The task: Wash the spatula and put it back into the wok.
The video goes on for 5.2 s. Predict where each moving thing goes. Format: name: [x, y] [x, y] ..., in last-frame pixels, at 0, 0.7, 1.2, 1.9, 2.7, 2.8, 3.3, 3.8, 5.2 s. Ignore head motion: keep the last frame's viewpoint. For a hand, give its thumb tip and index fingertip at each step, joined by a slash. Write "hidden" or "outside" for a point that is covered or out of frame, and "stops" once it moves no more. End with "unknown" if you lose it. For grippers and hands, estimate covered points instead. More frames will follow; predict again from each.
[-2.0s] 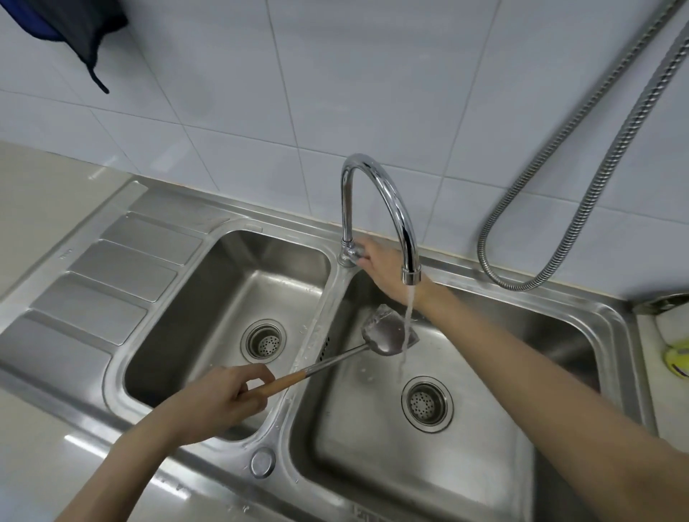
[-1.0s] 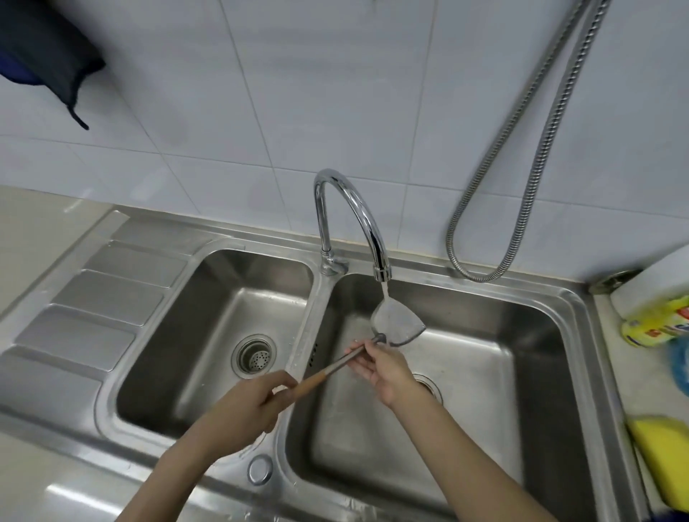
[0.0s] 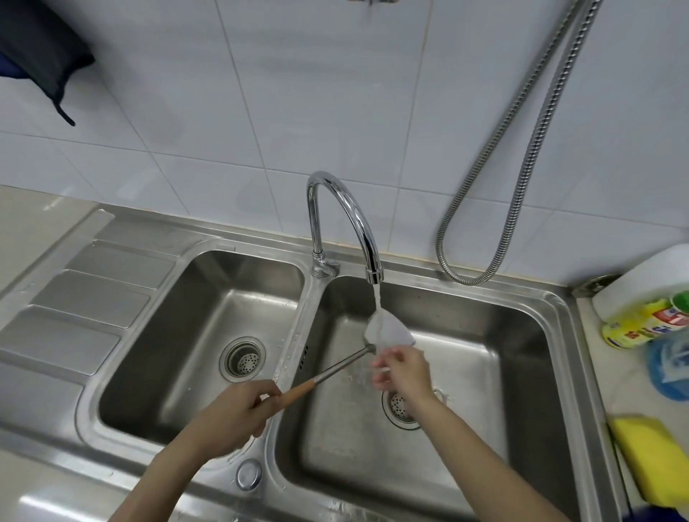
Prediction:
metal spatula with wooden handle: [332, 370] [318, 361] [367, 384] [406, 401] [346, 389] [351, 387] [348, 387] [353, 384] [334, 395]
yellow sponge: [653, 459] [653, 459] [653, 459] [588, 404] [394, 338] [389, 343] [404, 344] [392, 346] [398, 368]
left hand: [284, 396]/[280, 410] [272, 387]/[270, 403] [333, 403]/[309, 409] [357, 416]/[346, 427] [305, 408]/[300, 419] [310, 408]/[303, 418] [308, 408]/[297, 420] [312, 410]/[304, 417] [269, 437]/[270, 418]
right hand: [387, 353]/[378, 357] [320, 253]/[329, 258] [496, 358]/[497, 350] [568, 407]/[597, 382] [394, 362]/[394, 335] [390, 364]/[391, 338] [414, 372]/[407, 340] [391, 364]/[397, 344] [408, 361]/[405, 359]

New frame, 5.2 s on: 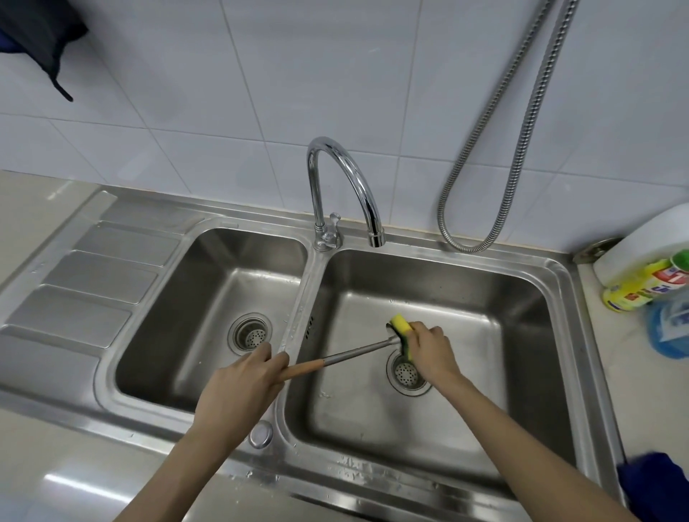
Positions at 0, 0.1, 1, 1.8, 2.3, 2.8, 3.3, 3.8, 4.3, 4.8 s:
metal spatula with wooden handle: [340, 357] [339, 359] [356, 339] [340, 352] [350, 345] [342, 361] [344, 355] [355, 351] [360, 358] [390, 362]
yellow sponge: [402, 333] [384, 334] [384, 301] [338, 330] [334, 345] [406, 299] [400, 317] [426, 273] [379, 321] [457, 331]
left hand: [279, 398]/[279, 378] [281, 403]/[276, 386] [332, 356]/[314, 370] [314, 371]/[308, 382] [321, 371]/[311, 382] [300, 391]/[300, 399] [300, 384]/[303, 391] [306, 383]/[309, 371] [303, 393]/[297, 379] [346, 385]/[334, 401]
right hand: [411, 328]/[408, 327] [394, 333]/[390, 325] [394, 316]/[392, 300] [352, 335]/[353, 325] [336, 363]/[338, 332] [420, 312]/[415, 295] [414, 338]/[406, 318] [437, 285]/[437, 268] [391, 320]/[387, 313] [464, 327]/[450, 320]

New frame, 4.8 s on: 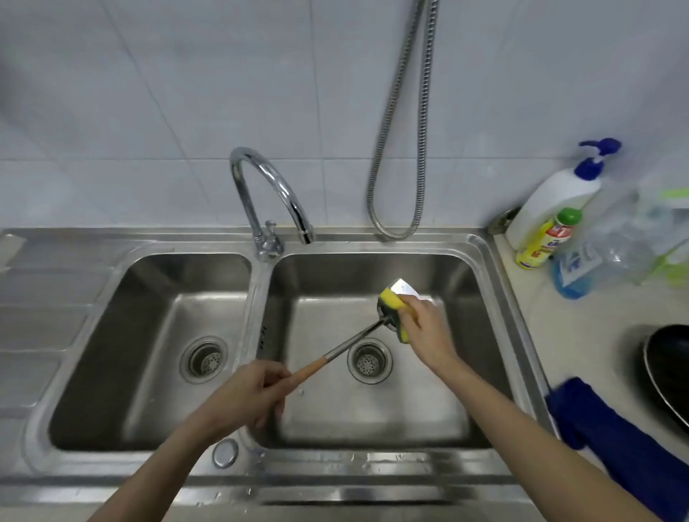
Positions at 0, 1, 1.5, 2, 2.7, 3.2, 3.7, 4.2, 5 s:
metal spatula with wooden handle: [339, 350] [251, 339] [251, 351] [257, 347] [290, 338] [300, 341] [277, 344] [257, 365] [255, 378]
yellow sponge: [395, 309] [559, 340] stops
left hand: [300, 380]/[291, 398] [222, 390]/[222, 376] [217, 397]/[216, 394] [220, 390]/[221, 387] [265, 366]/[273, 377] [276, 357]/[291, 373] [254, 366]/[263, 384] [212, 405]/[213, 397] [211, 415]/[217, 417]
right hand: [402, 305]/[391, 301] [316, 250]/[314, 250] [277, 239]/[280, 242] [268, 239]/[266, 242] [322, 310]/[305, 315] [341, 285]/[329, 288] [304, 306]/[292, 311] [302, 334]/[295, 342] [296, 347]/[293, 350]

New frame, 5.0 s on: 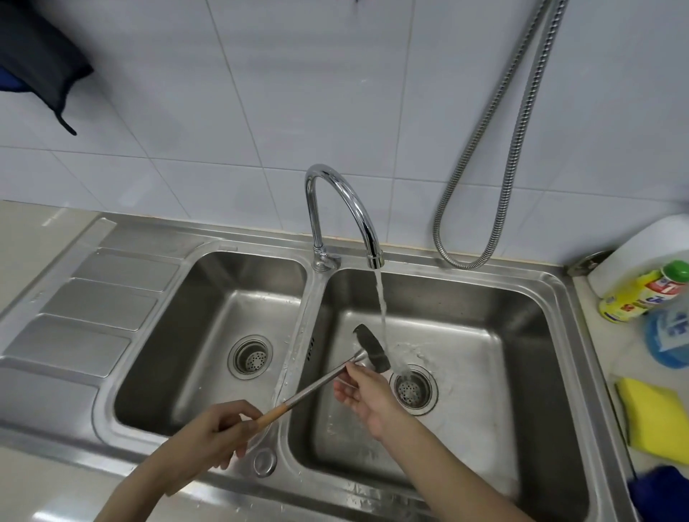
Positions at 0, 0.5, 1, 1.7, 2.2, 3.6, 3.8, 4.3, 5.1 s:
metal spatula with wooden handle: [303, 394] [289, 348] [298, 352] [404, 392] [456, 456] [425, 455] [426, 437] [426, 428] [453, 426]
dark blue cloth: [660, 496] [660, 496] [660, 496] [660, 496] outside [522, 407] [507, 417] [520, 402] [543, 385]
left hand: [259, 426]/[265, 430] [255, 382]/[261, 363] [253, 395]/[257, 375] [370, 396]/[362, 390] [410, 452]/[406, 457] [393, 476]/[381, 493] [392, 457]/[384, 469] [390, 449]/[385, 453] [415, 445]/[403, 449]
right hand: [344, 367]/[341, 369] [387, 280]/[383, 281] [338, 248]/[340, 243] [537, 435]/[527, 422] outside [498, 408]/[482, 379] [473, 417]/[460, 395] [499, 412]/[488, 392] [504, 363]/[501, 350]

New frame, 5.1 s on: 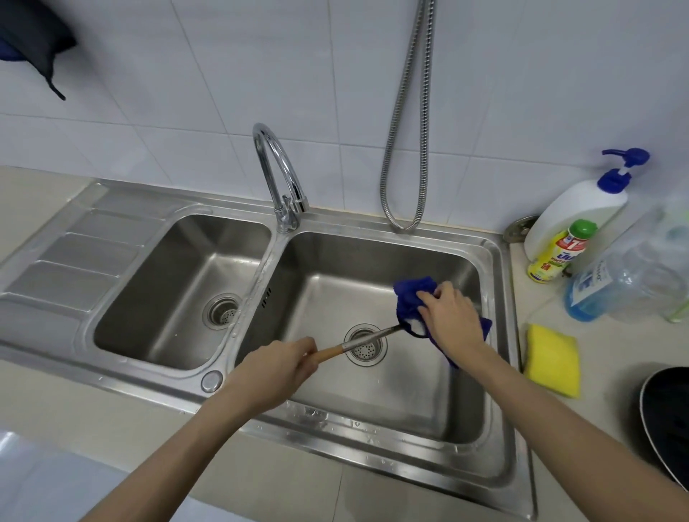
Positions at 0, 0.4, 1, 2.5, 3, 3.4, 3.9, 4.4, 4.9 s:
metal spatula with wooden handle: [355, 343] [354, 341] [336, 333] [329, 346] [343, 362] [344, 353] [351, 345] [355, 350] [361, 347]
dark blue cloth: [423, 306] [411, 315] [436, 313] [412, 328] [431, 317] [386, 324] [383, 330] [457, 305] [423, 322]
left hand: [319, 355]/[312, 360] [319, 357]/[314, 360] [305, 348]/[312, 377] [299, 357]/[290, 388] [313, 368]/[296, 396] [321, 357]/[312, 387] [327, 360]/[317, 373] [317, 360]/[307, 354] [326, 359]/[315, 357]
right hand: [423, 307]/[424, 297] [412, 319]/[409, 304] [436, 291]/[432, 280] [419, 310]/[413, 305] [429, 290]/[427, 295] [388, 329]/[384, 311] [382, 330]/[381, 317] [463, 304]/[463, 295] [427, 330]/[425, 318]

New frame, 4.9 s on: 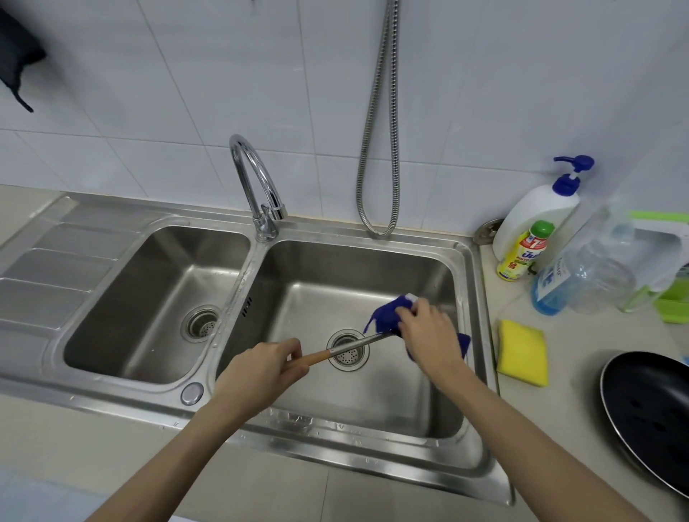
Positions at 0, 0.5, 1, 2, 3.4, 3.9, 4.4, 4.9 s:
metal spatula with wooden handle: [342, 349] [337, 346] [327, 339] [455, 341] hidden hidden hidden outside
dark blue cloth: [401, 321] [409, 323] [397, 321] [580, 486] hidden hidden hidden hidden
left hand: [309, 362]/[297, 361] [304, 361]/[291, 361] [295, 352]/[282, 354] [392, 364]/[402, 364] unknown
right hand: [406, 330]/[404, 318] [411, 327]/[410, 316] [398, 316]/[398, 309] [495, 367]/[489, 360] unknown

